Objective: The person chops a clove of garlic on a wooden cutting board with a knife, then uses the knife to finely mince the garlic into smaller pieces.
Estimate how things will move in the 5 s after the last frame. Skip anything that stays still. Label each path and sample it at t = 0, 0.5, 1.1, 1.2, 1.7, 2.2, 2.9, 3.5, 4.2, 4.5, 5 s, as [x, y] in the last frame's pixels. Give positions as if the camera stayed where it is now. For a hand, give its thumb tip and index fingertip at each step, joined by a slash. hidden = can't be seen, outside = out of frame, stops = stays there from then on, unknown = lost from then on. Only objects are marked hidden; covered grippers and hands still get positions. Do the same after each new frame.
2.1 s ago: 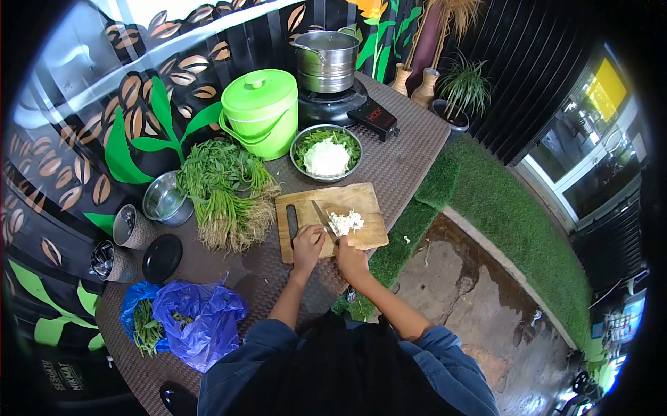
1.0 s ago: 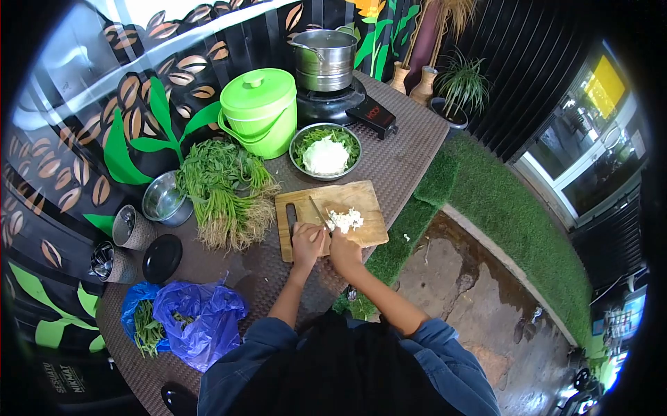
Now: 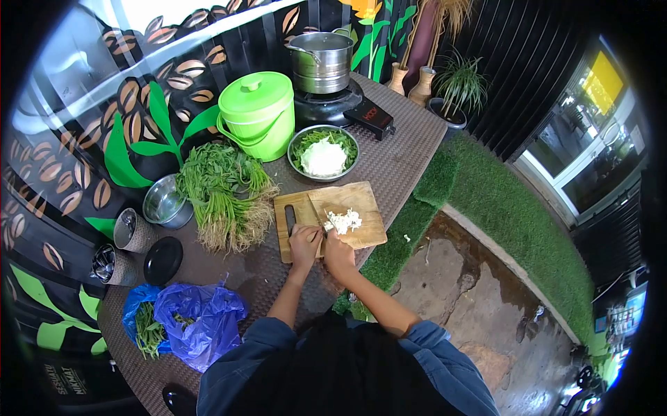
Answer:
kitchen knife with black handle: [320, 217] [321, 218] [317, 219] [317, 216] [362, 209] [346, 216] [353, 214] [357, 219] [359, 220] [352, 220] [357, 224]
left hand: [320, 229]/[319, 226] [319, 227]/[310, 218] [318, 227]/[311, 220] [317, 228]/[311, 222] [322, 233]/[322, 230] [320, 230]/[320, 227] [324, 238]/[326, 230] [341, 228]/[344, 222] [348, 225]/[348, 217] [348, 230]/[348, 222] [346, 227]/[347, 223]
right hand: [328, 238]/[334, 235] [330, 236]/[334, 234] [327, 240]/[332, 238] [326, 236]/[334, 234] [367, 224]/[372, 225] [350, 231]/[359, 230] [361, 229]/[366, 226] [365, 239]/[369, 240] [363, 241]/[369, 243] [356, 240]/[366, 242] [363, 241]/[371, 240]

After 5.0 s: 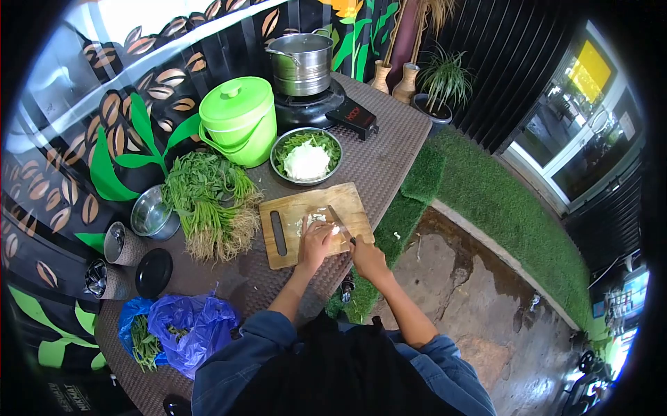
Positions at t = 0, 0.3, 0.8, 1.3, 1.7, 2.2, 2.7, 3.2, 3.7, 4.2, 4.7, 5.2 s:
kitchen knife with black handle: [343, 227] [336, 222] [335, 221] [335, 220] [334, 222] [331, 219] [333, 220] [329, 223] [329, 218] [328, 220] [340, 219] [330, 224]
left hand: [332, 231]/[333, 226] [333, 231]/[333, 226] [332, 231]/[332, 227] [330, 231]/[331, 229] [329, 230]/[330, 229] [328, 229]/[329, 229] [327, 231]/[329, 229] [325, 230]/[326, 230] [325, 231]/[327, 230] [324, 229]/[322, 226] [314, 212]/[323, 203] [319, 221]/[320, 215]
right hand: [349, 243]/[358, 242] [343, 241]/[352, 240] [340, 241]/[351, 242] [339, 240]/[348, 240] [336, 240]/[346, 240] [335, 238]/[345, 238] [337, 239]/[347, 238] [332, 244]/[342, 243] [331, 238]/[342, 235] [330, 240]/[341, 238] [347, 235]/[353, 237] [335, 245]/[345, 243]

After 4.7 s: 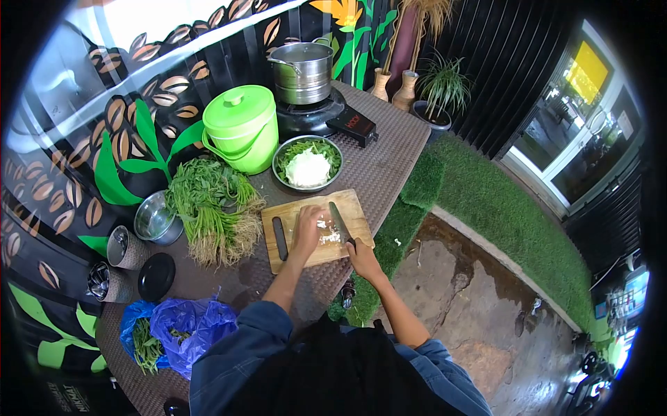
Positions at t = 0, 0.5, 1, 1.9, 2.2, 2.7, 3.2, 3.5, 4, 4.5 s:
kitchen knife with black handle: [341, 225] [331, 230] [331, 230] [329, 231] [330, 229] [327, 227] stops
left hand: [315, 218]/[324, 208] [320, 226]/[321, 221] [322, 231]/[321, 225] [323, 230]/[318, 223] [321, 231]/[317, 225] [319, 229]/[317, 221] [321, 230]/[316, 225] [320, 230]/[312, 224] stops
right hand: [348, 240]/[354, 242] [336, 250]/[345, 248] [334, 248]/[344, 248] [332, 248]/[342, 248] [333, 244]/[343, 242] [329, 243]/[340, 240] [329, 245]/[340, 244] [330, 242]/[341, 241] [326, 245]/[338, 244] [323, 247]/[335, 247]

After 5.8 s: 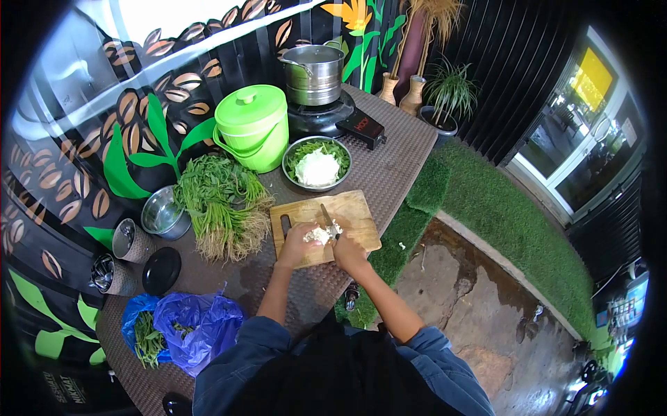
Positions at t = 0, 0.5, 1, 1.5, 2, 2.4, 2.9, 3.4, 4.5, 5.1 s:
left hand: [319, 242]/[317, 223] [324, 239]/[324, 230] [325, 238]/[324, 235] [325, 237]/[324, 234] [325, 238]/[324, 234] [325, 237]/[324, 234] [324, 238]/[322, 236] [322, 238]/[321, 236] [316, 228]/[317, 224] [322, 237]/[319, 233]

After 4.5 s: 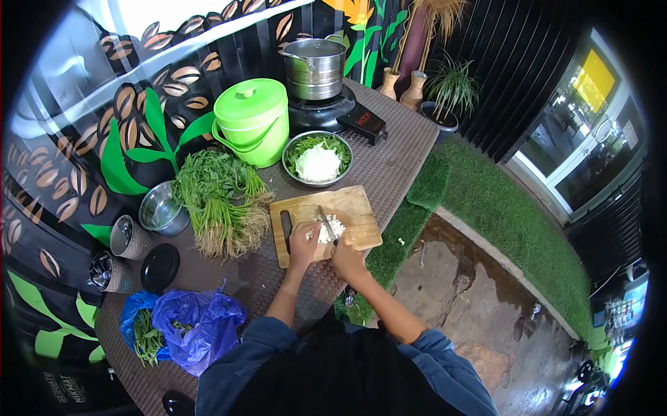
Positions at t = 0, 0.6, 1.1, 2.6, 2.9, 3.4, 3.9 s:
left hand: [317, 225]/[318, 220] [323, 234]/[319, 229] [323, 240]/[321, 233] stops

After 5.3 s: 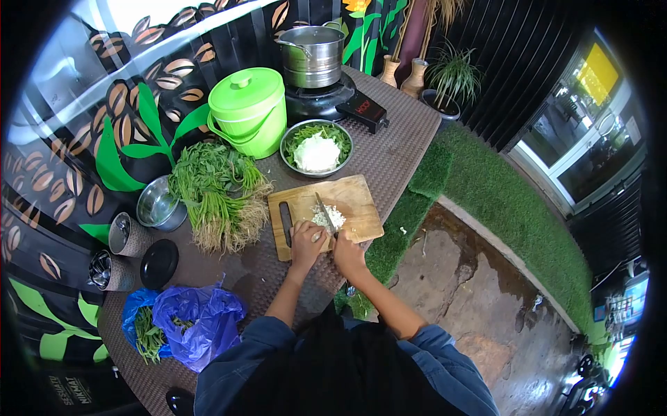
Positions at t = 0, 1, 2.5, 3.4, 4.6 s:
left hand: [325, 229]/[324, 227] [324, 229]/[323, 226] [323, 229]/[322, 228] [322, 226]/[322, 224] [317, 214]/[315, 209]

